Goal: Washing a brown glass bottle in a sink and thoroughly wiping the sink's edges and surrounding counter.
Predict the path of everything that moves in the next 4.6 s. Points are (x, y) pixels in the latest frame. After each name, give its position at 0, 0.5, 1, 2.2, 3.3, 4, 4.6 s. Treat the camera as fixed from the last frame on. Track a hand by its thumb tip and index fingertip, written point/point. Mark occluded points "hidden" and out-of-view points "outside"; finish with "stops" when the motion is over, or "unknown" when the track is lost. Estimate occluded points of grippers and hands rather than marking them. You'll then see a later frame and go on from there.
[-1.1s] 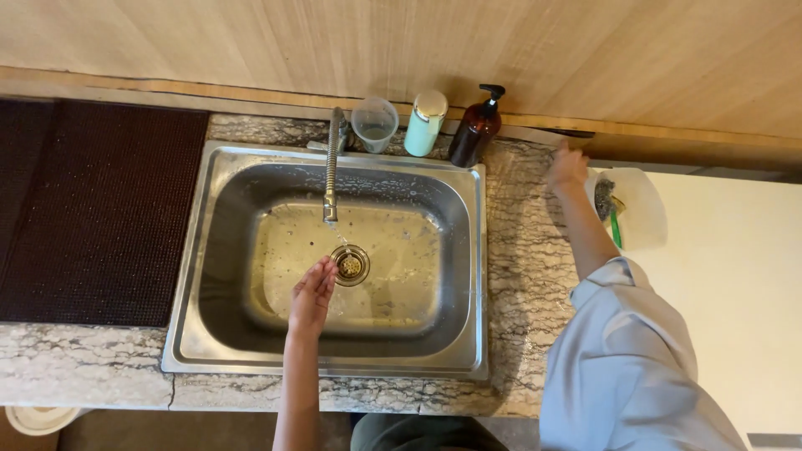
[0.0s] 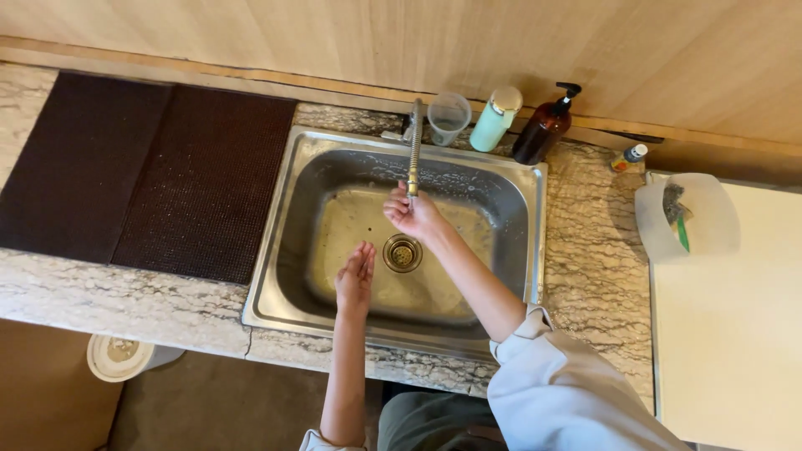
left hand: (360, 250)/(364, 243) (340, 257)/(343, 248) (343, 258)/(348, 248) (327, 283)/(333, 274) (257, 370)/(259, 348) (217, 366)/(228, 349) (265, 332)/(277, 319)
right hand: (398, 183)/(408, 192) (452, 177)/(467, 191) (601, 122)/(585, 145) (554, 175)/(552, 206) (430, 204)/(411, 205) (396, 194)/(402, 198) (361, 314)/(350, 328)

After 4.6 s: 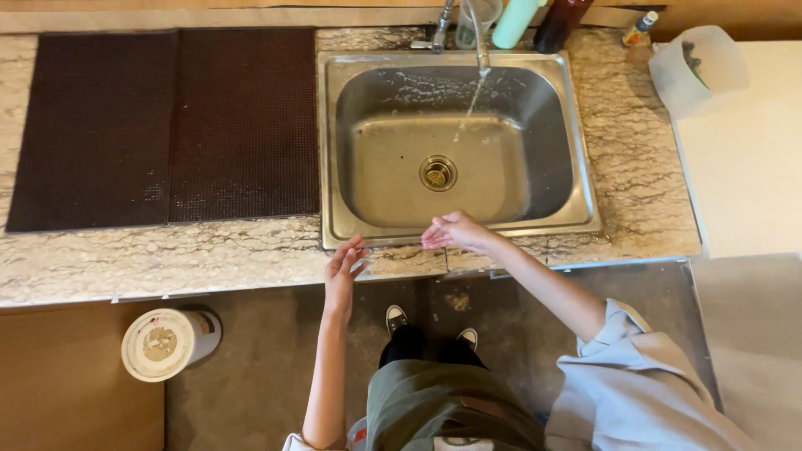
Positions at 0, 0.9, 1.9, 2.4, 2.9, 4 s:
left hand: (353, 249)/(359, 237) (362, 222)/(371, 210) (427, 207)/(433, 197) (433, 232)/(430, 218) (416, 183)/(418, 173) (427, 71)/(427, 40)
right hand: (434, 217)/(425, 236) (493, 84)/(476, 95) (610, 197)/(604, 217) (580, 166)/(583, 155) (461, 108)/(452, 106) (548, 168)/(539, 166)

